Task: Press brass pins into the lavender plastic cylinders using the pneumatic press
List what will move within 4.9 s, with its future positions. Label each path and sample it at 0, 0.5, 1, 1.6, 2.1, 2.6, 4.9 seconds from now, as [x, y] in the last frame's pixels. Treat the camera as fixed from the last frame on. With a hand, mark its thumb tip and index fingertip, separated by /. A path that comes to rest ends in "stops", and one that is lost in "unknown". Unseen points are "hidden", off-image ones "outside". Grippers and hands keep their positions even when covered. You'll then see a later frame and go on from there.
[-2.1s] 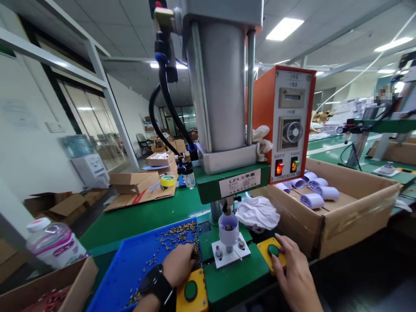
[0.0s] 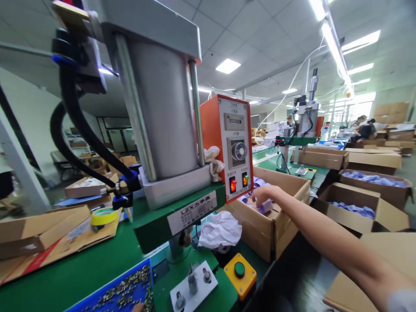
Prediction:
lavender plastic cylinder: [263, 204] [274, 183] [203, 252] [193, 266] [200, 280] [197, 265] [195, 282]
right hand: [247, 177]/[250, 176] [275, 177]/[277, 171] [202, 256]/[203, 240] [193, 283]/[184, 258] [196, 296]/[194, 261] [190, 281]/[191, 248] [241, 289]/[238, 269]

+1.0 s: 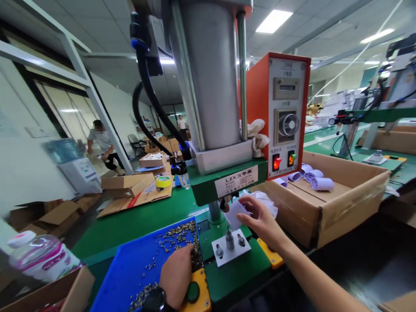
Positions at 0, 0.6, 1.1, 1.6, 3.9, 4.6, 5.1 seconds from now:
lavender plastic cylinder: [237, 215] [227, 223] [233, 235] [231, 223] [229, 235] [230, 230] [229, 230]
right hand: [236, 217]/[237, 206] [228, 234]/[221, 216] [230, 244]/[228, 220] [226, 232]/[226, 209] [270, 251]/[268, 236] [227, 245]/[228, 215] [234, 244]/[233, 217]

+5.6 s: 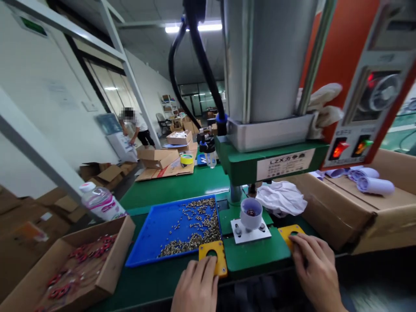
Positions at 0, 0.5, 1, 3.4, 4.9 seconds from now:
lavender plastic cylinder: hidden hidden hidden [323, 183] [248, 204]
left hand: [213, 277]/[218, 260] [212, 226]/[214, 228] [211, 222]/[215, 227] stops
right hand: [293, 248]/[290, 238] [293, 246]/[288, 238] [258, 223]/[266, 194] [326, 175]/[317, 168] [248, 214]/[244, 190]

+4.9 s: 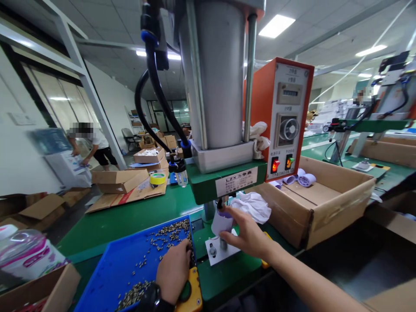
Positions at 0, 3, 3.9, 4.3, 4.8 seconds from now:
left hand: [187, 250]/[191, 253] [192, 245]/[194, 251] [213, 207]/[212, 212] [172, 235]/[173, 240] [227, 219]/[222, 226]
right hand: [224, 234]/[218, 209] [262, 223]/[259, 223] [260, 225]/[255, 226] stops

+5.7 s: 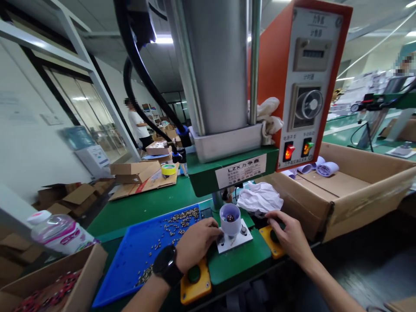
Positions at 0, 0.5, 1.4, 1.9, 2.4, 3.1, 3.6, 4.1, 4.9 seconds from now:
left hand: [219, 234]/[227, 237] [217, 230]/[222, 232] [212, 212]/[215, 213] [230, 211]/[229, 213] [232, 210]/[231, 211] [234, 209]/[232, 208] unknown
right hand: [269, 219]/[265, 219] [269, 218]/[265, 219] [269, 217]/[265, 218] [270, 217]/[265, 218] [270, 216]/[265, 217] [270, 217]/[265, 218] [269, 235]/[262, 233] [277, 243]/[273, 238] [272, 240]/[266, 226]

